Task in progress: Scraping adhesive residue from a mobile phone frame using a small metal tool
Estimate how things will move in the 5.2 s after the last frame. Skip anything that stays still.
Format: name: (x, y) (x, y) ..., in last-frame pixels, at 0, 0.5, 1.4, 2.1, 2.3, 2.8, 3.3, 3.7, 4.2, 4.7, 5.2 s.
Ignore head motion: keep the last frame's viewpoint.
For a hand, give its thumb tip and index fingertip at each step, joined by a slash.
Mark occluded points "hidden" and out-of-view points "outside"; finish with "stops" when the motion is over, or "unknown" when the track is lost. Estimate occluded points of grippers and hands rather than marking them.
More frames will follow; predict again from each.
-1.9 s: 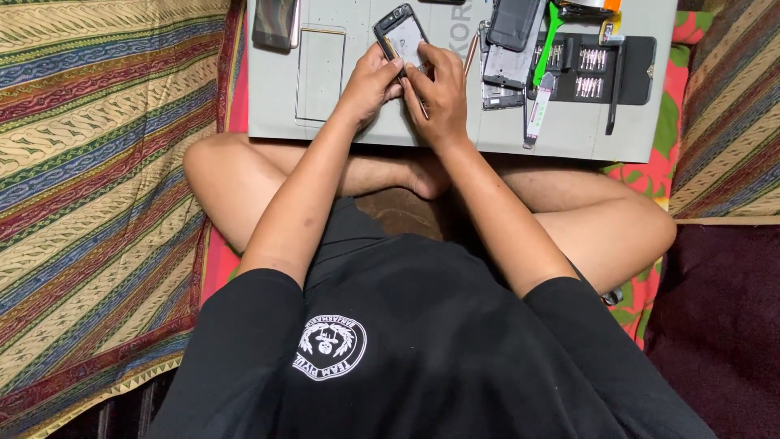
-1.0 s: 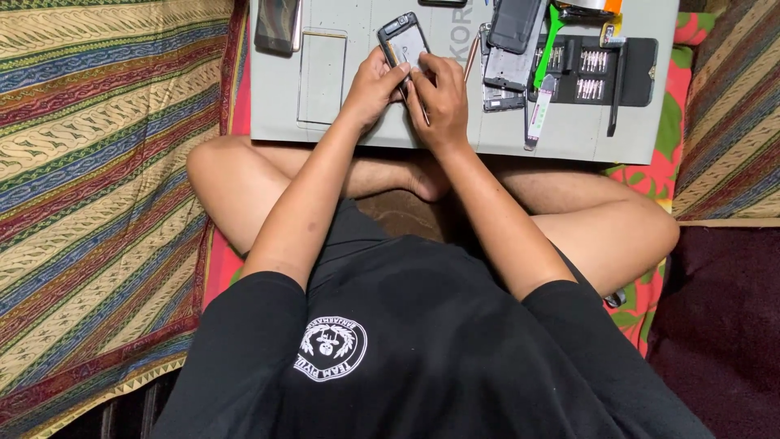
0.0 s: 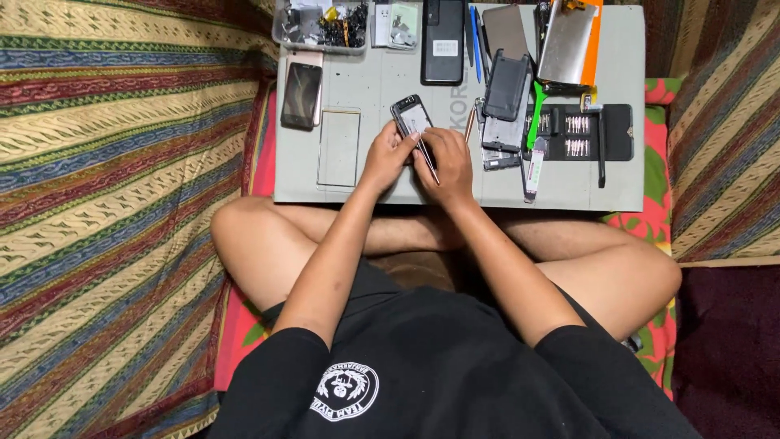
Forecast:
opened black phone frame: (417, 129) (417, 130) (416, 144) stops
metal tweezers: (425, 160) (428, 161) (451, 144) (444, 137) stops
left hand: (413, 136)/(411, 130) (413, 141)/(411, 130) (404, 139)/(408, 134) (400, 147)/(412, 139) stops
right hand: (414, 150)/(421, 136) (418, 152)/(421, 140) (437, 144)/(437, 133) (428, 145)/(436, 142) (429, 140)/(436, 139) (426, 147)/(435, 145) (428, 135)/(437, 136) (426, 144)/(438, 141) (429, 135)/(436, 137) stops

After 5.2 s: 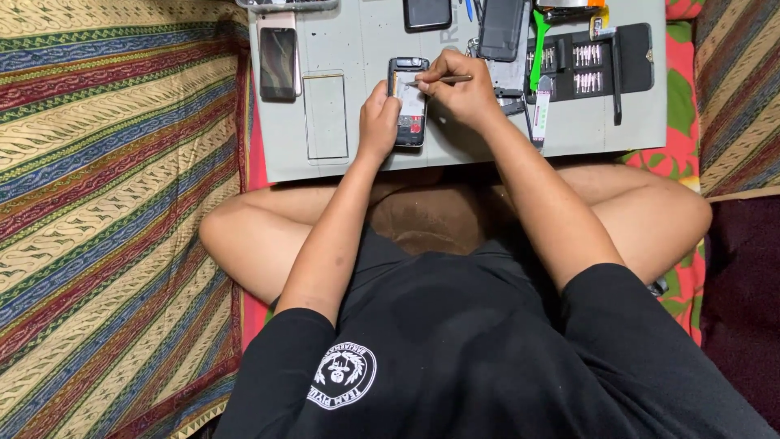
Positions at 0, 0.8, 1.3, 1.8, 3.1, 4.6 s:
metal tweezers: (438, 80) (437, 87) (437, 89) (458, 74) (455, 112) (467, 109)
left hand: (393, 103)/(404, 91) (391, 104)/(402, 91) (391, 104)/(402, 92) (387, 97)/(399, 90) (385, 95)/(393, 92) (375, 82)/(395, 99)
right hand: (424, 87)/(435, 86) (422, 91)/(434, 94) (420, 93)/(431, 95) (444, 79)/(454, 72) (451, 100)/(441, 105) (460, 102)/(456, 98)

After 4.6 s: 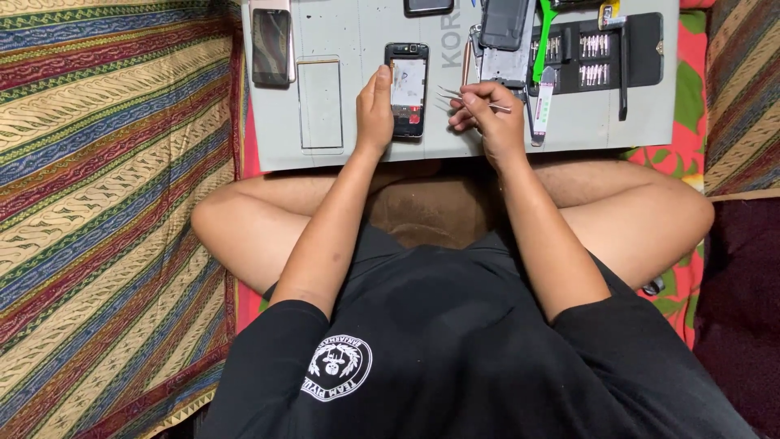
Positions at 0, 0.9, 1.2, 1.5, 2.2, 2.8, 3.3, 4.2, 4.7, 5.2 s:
metal tweezers: (475, 104) (474, 105) (473, 106) (472, 106) (450, 74) hidden hidden hidden hidden hidden
left hand: (381, 72)/(401, 90) (393, 78)/(399, 96) (385, 71)/(402, 97) (396, 86)/(406, 87) (382, 75)/(404, 89) (379, 78)/(402, 75) (385, 81)/(403, 84) (391, 83)/(406, 78) stops
right hand: (468, 96)/(464, 92) (466, 100)/(462, 95) (466, 101)/(462, 96) (466, 100)/(463, 96) (440, 78)/(441, 68) (407, 78)/(421, 16) (403, 79)/(414, 23) (409, 73)/(416, 37) stops

